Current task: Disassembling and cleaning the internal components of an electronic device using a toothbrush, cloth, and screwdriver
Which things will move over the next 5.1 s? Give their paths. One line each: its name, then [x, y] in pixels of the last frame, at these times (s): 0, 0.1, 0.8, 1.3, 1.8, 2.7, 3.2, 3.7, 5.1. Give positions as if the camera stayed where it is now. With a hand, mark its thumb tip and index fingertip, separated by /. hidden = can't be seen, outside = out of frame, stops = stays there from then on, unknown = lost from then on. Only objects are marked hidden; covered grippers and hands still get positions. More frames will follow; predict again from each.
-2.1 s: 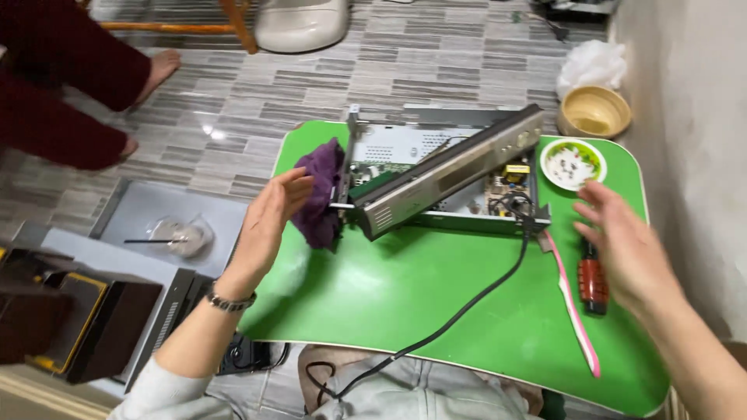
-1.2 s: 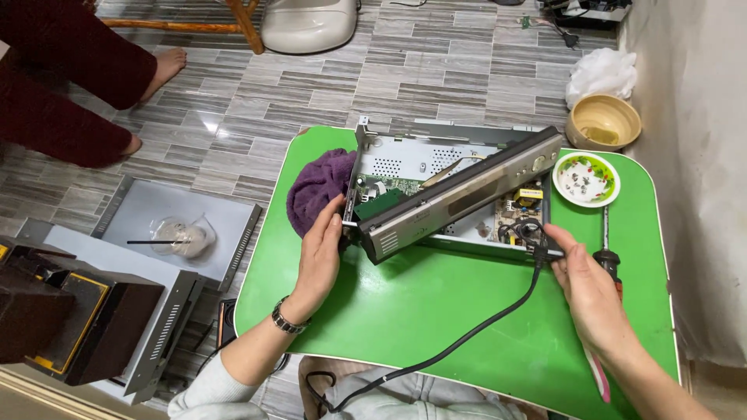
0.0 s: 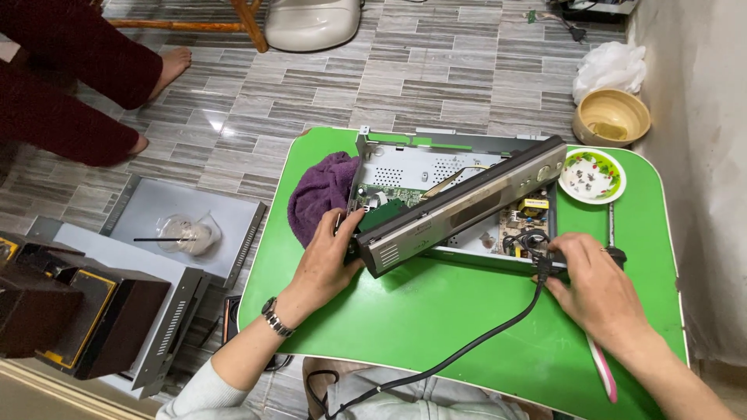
open metal device chassis with circuit boards: [455, 201] [455, 202] [452, 196] [449, 250] [447, 253] stops
long black and silver front panel: [463, 207] [463, 207] [463, 207] [463, 207] [463, 207] [463, 207] [456, 214] [454, 194] [430, 144]
left hand: [356, 261]/[359, 211] [352, 252]/[360, 211] [341, 249]/[355, 212] [341, 286]/[348, 258] [341, 326]/[330, 248] [363, 363]/[346, 257] [385, 361]/[372, 281] [383, 347]/[382, 294] [322, 99]/[342, 113]
right hand: [546, 287]/[553, 248] [545, 285]/[548, 246] [542, 276]/[540, 256] [549, 354]/[544, 327] [544, 356]/[545, 330] [601, 265]/[606, 228] [546, 255]/[556, 195] [551, 248]/[567, 200] [569, 190]/[555, 166]

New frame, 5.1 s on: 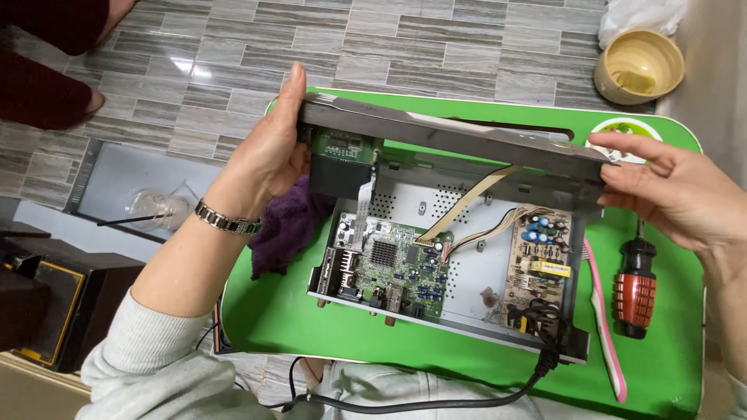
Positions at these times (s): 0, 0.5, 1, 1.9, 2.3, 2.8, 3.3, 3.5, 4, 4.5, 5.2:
long black and silver front panel: [452, 138] [443, 138] [450, 139] [464, 182] [464, 187] [459, 181] [456, 176] [454, 173] [448, 173] [451, 169] [461, 179]
pink and white toothbrush: [601, 317] [601, 317] [601, 317] [601, 317] [601, 317] [601, 317] [601, 317] [601, 317] [604, 329] [695, 337] [565, 213]
left hand: [299, 65]/[328, 76] [290, 80]/[314, 119] [298, 106]/[313, 129] [294, 163]/[303, 168] [305, 179]/[312, 188] [311, 173]/[310, 193] [313, 174]/[314, 177] [314, 171]/[326, 165] [311, 166]/[294, 183] [310, 165]/[289, 182] [313, 170]/[311, 183]
right hand: [609, 174]/[592, 141] [600, 158]/[580, 137] [604, 162]/[583, 133] [636, 215]/[622, 178] [622, 206]/[613, 184] [605, 189]/[597, 188] [627, 323]/[603, 310] [620, 360]/[584, 333] [617, 353]/[588, 345] [731, 328]/[698, 324] [583, 210]/[582, 207]

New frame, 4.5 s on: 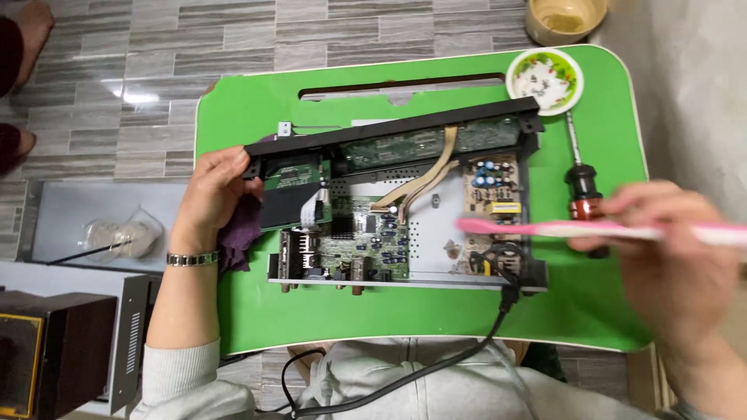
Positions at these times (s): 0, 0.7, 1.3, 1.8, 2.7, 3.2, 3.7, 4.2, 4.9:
pink and white toothbrush: [607, 230] [482, 142] [451, 167] [453, 154] [444, 162] [484, 150] [490, 151] [592, 144] [509, 167]
left hand: [247, 157]/[230, 179] [250, 162]/[252, 175] [253, 159]/[270, 163] [253, 160]/[255, 176] [252, 162]/[264, 174] [251, 160]/[264, 170] stops
right hand: [659, 226]/[632, 230] [509, 143]/[508, 141] [467, 185]/[474, 175] [484, 160]/[480, 155] [510, 154]/[452, 148] [565, 163]/[513, 140] [571, 161]/[518, 143] [629, 186]/[620, 154] [531, 202]/[529, 184]

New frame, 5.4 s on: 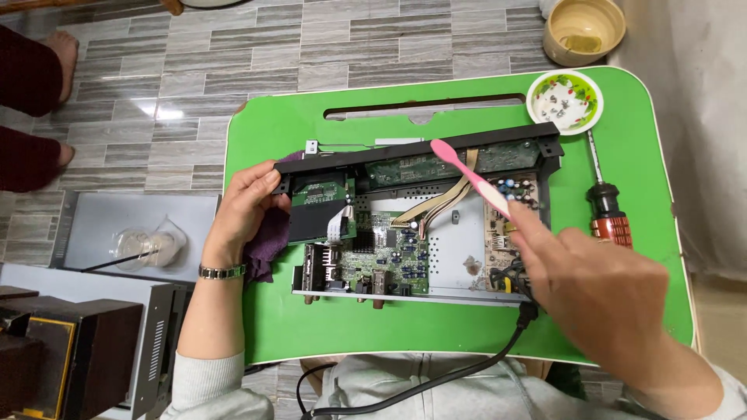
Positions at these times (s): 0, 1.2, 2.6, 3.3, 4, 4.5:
pink and white toothbrush: [495, 198] [491, 179] [462, 171] [505, 165] [505, 170] [485, 167]
right hand: [525, 231]/[531, 198] [512, 183]/[505, 174] [486, 169]/[479, 160] [540, 160]/[517, 155] [556, 160]/[519, 157] [518, 155]/[488, 156]

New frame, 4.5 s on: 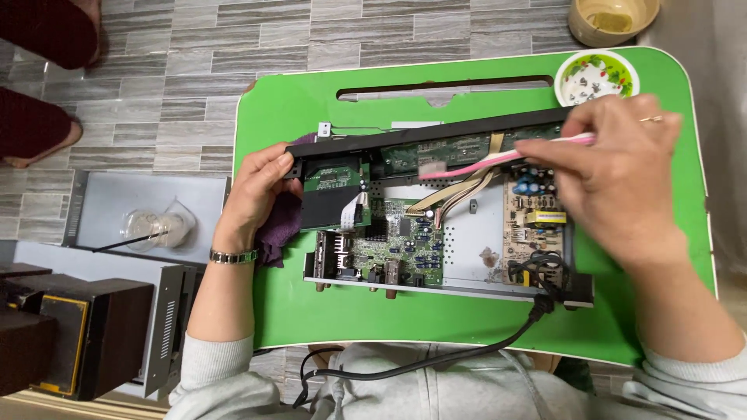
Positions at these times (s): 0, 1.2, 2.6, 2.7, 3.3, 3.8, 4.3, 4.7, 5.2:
pink and white toothbrush: [509, 156] [468, 160] [469, 153] [485, 149] [544, 129] [498, 139] [477, 146] [464, 158] [499, 152]
right hand: [546, 144]/[514, 144] [497, 145]/[479, 144] [509, 140]/[486, 141] [541, 139]/[503, 133] [584, 119]/[550, 112] [539, 124]/[511, 124] [525, 132]/[498, 130] [506, 142]/[479, 138] [533, 141]/[517, 135]

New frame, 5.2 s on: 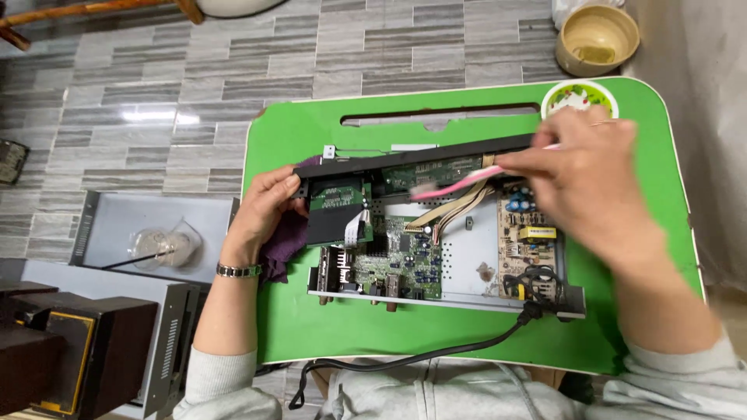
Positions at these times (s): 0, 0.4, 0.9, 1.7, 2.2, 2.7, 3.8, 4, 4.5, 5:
pink and white toothbrush: [490, 170] [491, 172] [538, 164] [651, 190] [588, 177] [638, 162] [610, 167] [598, 170] [611, 179] [596, 217]
left hand: [300, 181]/[314, 181] [298, 181]/[308, 186] [299, 182]/[309, 187] [297, 179]/[300, 190] [296, 179]/[304, 183] [296, 178]/[304, 183] [296, 178]/[301, 186] [295, 179]/[299, 188] [296, 178]/[294, 192] [297, 177]/[291, 193]
right hand: [521, 160]/[505, 155] [532, 159]/[506, 155] [560, 150]/[544, 149] [683, 186]/[678, 174] [617, 172]/[609, 166] [657, 156]/[658, 150] [633, 168]/[639, 159] [624, 175]/[625, 160] [675, 200]/[639, 178] [647, 245]/[624, 217]

